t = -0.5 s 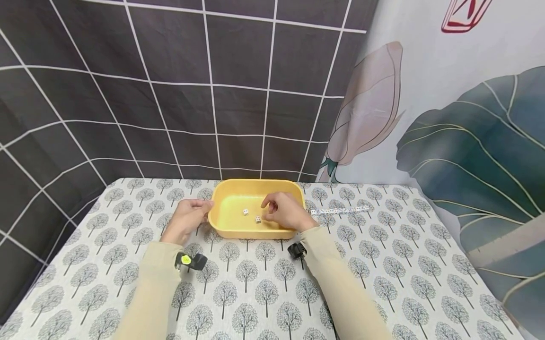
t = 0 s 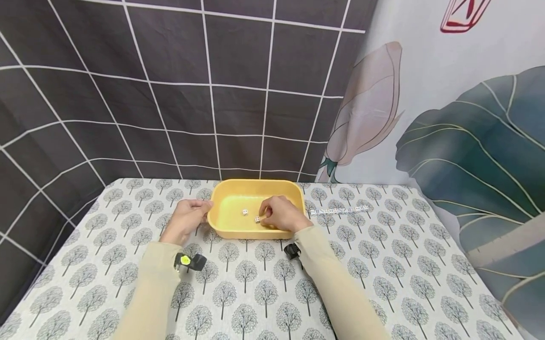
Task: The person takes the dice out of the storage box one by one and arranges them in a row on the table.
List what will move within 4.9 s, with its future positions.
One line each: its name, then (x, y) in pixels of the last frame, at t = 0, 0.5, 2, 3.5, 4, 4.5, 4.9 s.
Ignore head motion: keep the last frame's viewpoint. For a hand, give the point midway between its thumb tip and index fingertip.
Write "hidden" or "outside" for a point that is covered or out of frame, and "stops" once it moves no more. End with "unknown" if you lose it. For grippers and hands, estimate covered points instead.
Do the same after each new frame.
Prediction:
small white die: (257, 220) (257, 219) (271, 204) (305, 190) (321, 188) (332, 188) (341, 189)
right hand: (263, 221) (261, 221) (275, 210) (310, 193) (326, 191) (338, 192) (348, 192)

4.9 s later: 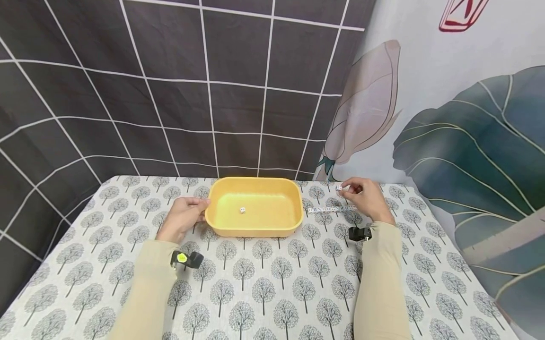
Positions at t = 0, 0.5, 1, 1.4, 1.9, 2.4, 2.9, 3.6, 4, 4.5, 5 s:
small white die: (339, 187) (356, 189) (366, 195) (368, 204) stops
right hand: (345, 191) (361, 192) (373, 198) (377, 204) (375, 207) (374, 207) (374, 203) (356, 188) (340, 184) (322, 183) (306, 185)

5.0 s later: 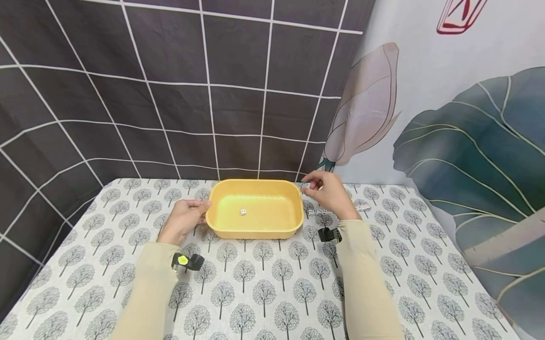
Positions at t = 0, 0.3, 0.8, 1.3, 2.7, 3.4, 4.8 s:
small white die: (243, 212) (243, 212) (243, 212) (243, 212) (243, 212) (243, 212) (258, 203)
right hand: (306, 187) (296, 189) (279, 195) (268, 198) (248, 211) (246, 215) (260, 208)

